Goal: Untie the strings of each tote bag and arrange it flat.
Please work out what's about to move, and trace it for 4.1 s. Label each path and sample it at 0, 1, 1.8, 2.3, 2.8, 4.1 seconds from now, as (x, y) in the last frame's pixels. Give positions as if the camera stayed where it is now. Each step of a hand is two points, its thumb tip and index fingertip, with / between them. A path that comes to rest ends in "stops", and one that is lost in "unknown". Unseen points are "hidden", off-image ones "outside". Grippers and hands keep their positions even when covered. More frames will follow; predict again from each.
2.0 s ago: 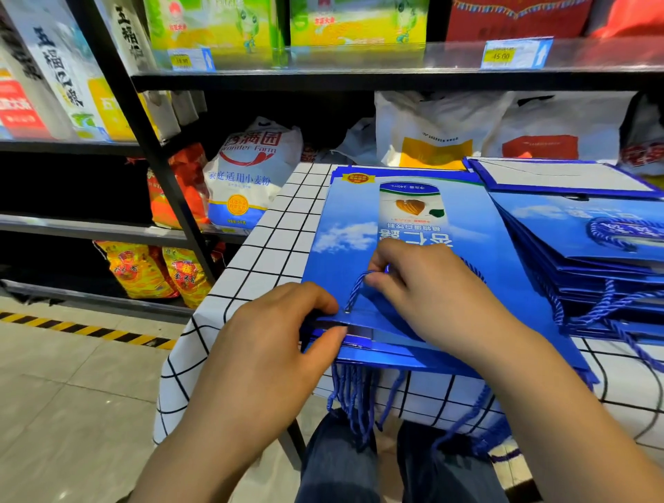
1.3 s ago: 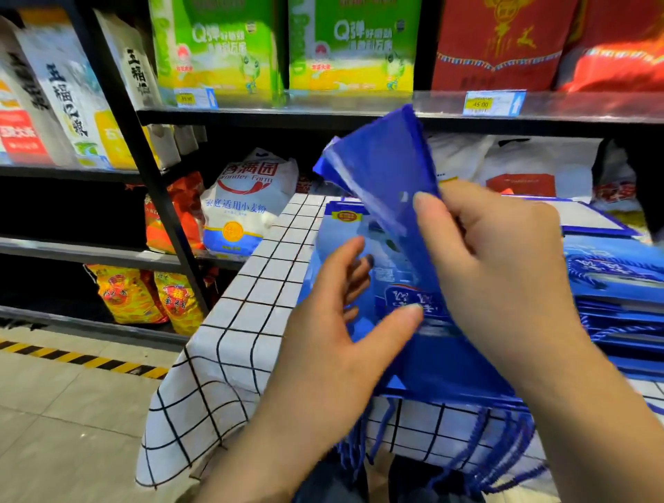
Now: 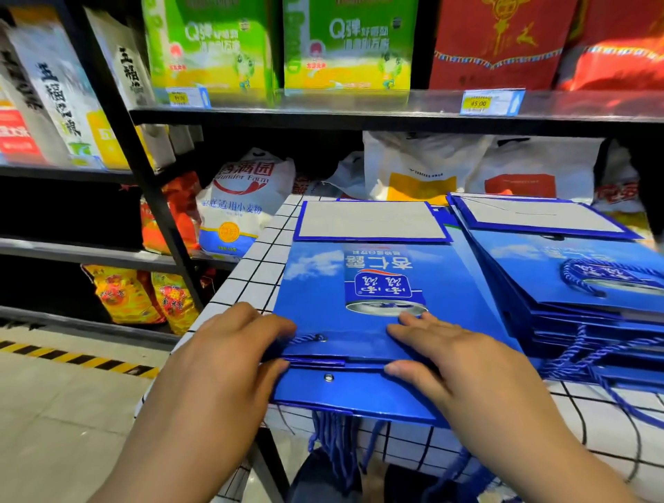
blue paper tote bag with rope handles: (379, 275) (391, 277) (420, 287) (415, 293) (394, 270) (386, 276)
left hand: (280, 386)/(294, 338) (362, 318)/(377, 252) (432, 286)/(396, 311) (439, 225)/(437, 249) (471, 311)/(469, 269) (469, 356)/(433, 373)
right hand: (371, 354)/(363, 303) (367, 361)/(365, 325) (431, 269)/(408, 270) (447, 351)/(437, 320) (480, 325)/(506, 317) (457, 344)/(434, 345)

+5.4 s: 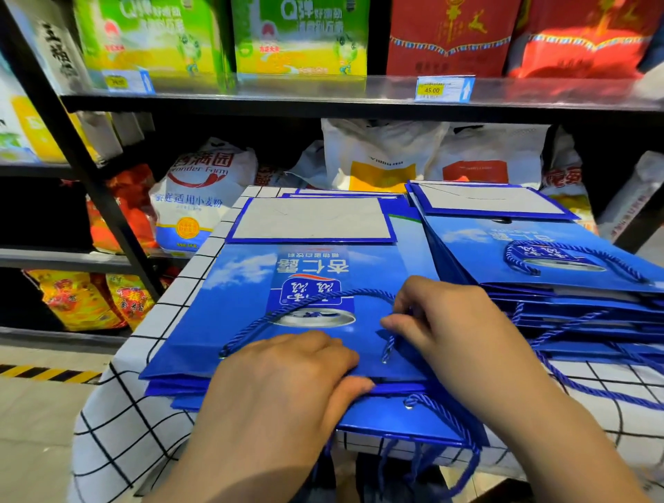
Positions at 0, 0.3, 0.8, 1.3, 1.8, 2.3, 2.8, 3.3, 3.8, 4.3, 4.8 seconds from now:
blue paper tote bag with rope handles: (309, 280) (309, 280) (304, 274) (514, 173) (516, 236) (510, 241) (510, 236) (519, 230) stops
blue paper tote bag with rope handles: (394, 417) (394, 417) (394, 417) (394, 417) (394, 417) (394, 417) (394, 417) (340, 298) (343, 302) (351, 305) (361, 328)
left hand: (373, 381)/(351, 391) (206, 270)/(199, 279) (204, 279)/(182, 314) (434, 151)/(363, 193) (474, 227)/(438, 224) (550, 304)/(519, 271) (549, 326)/(539, 253) (381, 459)/(376, 356) (370, 392)/(351, 395) outside/(432, 451) (410, 225)/(426, 278)
right hand: (369, 302)/(390, 302) (389, 293)/(442, 328) (399, 263)/(432, 280) (661, 179)/outside (640, 252)/outside (522, 256)/(516, 237) (536, 247)/(534, 221) (483, 480)/(503, 460) (445, 429)/outside (482, 418)/(453, 442) (317, 429)/(333, 441)

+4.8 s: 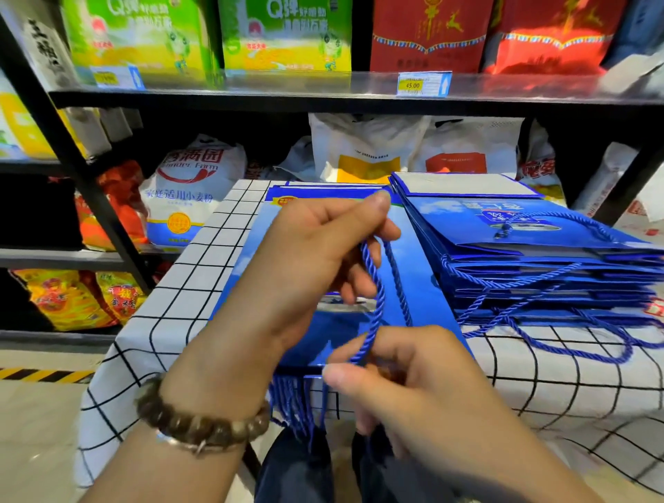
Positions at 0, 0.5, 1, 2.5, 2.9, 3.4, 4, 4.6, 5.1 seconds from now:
blue paper tote bag with rope handles: (348, 285) (311, 267) (312, 273) (312, 272) (310, 268) (306, 265) (315, 266) stops
left hand: (387, 193)/(401, 238) (316, 304)/(322, 308) (257, 365)/(250, 295) (251, 338)/(236, 345) (253, 331)/(238, 340) (251, 313)/(242, 320) (268, 333)/(265, 351) (269, 340)/(263, 368) (267, 334)/(251, 345)
right hand: (311, 365)/(325, 378) (329, 253)/(319, 275) (271, 293)/(298, 322) (269, 307)/(277, 307) (267, 317)/(272, 328) (279, 323)/(298, 343) (285, 312)/(282, 321) (277, 299)/(310, 319) (293, 286)/(309, 304)

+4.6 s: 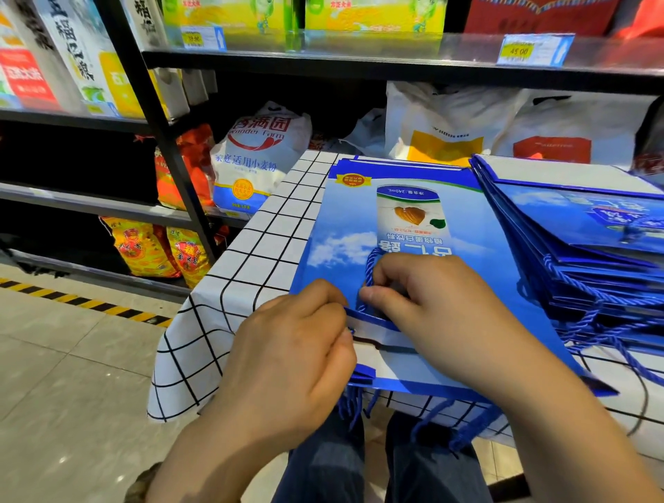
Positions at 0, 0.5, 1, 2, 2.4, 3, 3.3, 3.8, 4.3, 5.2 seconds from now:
blue paper tote bag with rope handles: (415, 254) (418, 255) (418, 267) (391, 186) (377, 145) (407, 221) (421, 217) (417, 216) (410, 214) (403, 221)
left hand: (346, 322)/(335, 350) (349, 317)/(328, 325) (318, 269)/(278, 295) unknown
right hand: (353, 280)/(390, 307) (370, 269)/(387, 290) (507, 299)/(546, 327) unknown

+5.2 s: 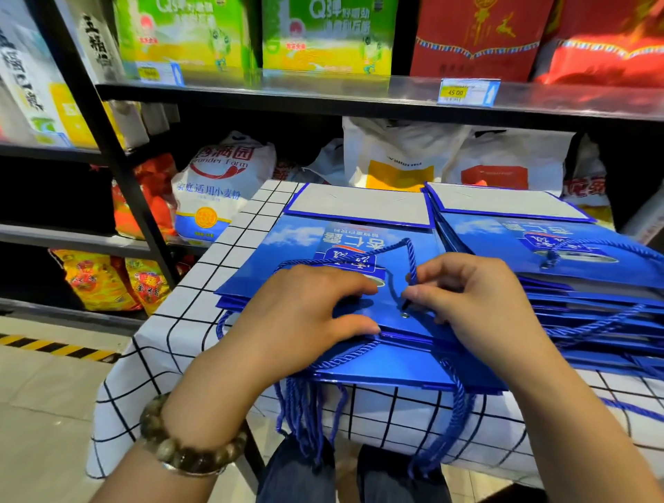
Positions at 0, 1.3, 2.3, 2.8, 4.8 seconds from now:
blue paper tote bag with rope handles: (348, 254) (342, 256) (344, 262) (317, 270) (293, 207)
left hand: (391, 324)/(385, 280) (385, 329)/(361, 325) (374, 334)/(359, 352) (351, 314)/(338, 323) unknown
right hand: (398, 289)/(408, 287) (402, 312)/(371, 265) (386, 309)/(370, 323) (395, 295)/(398, 299) (408, 216)/(414, 238)

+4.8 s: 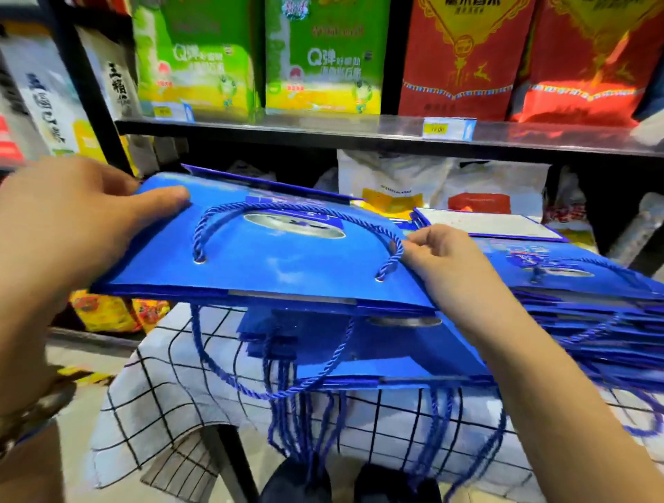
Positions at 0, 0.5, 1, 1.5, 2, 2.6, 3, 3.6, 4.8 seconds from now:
blue paper tote bag with rope handles: (285, 228) (346, 205) (551, 229) (537, 261) (525, 263) (527, 261) (495, 255) stops
blue paper tote bag with rope handles: (394, 337) (394, 337) (394, 337) (394, 337) (394, 337) (389, 289) (345, 293) (308, 277) (289, 286)
right hand: (386, 237)/(391, 256) (449, 202)/(456, 217) (643, 243)/(641, 258) (613, 257)/(592, 236) (496, 274)/(489, 263) (516, 234)/(508, 218) (429, 345)/(416, 344) (378, 392)/(383, 426) (276, 362)/(293, 363)

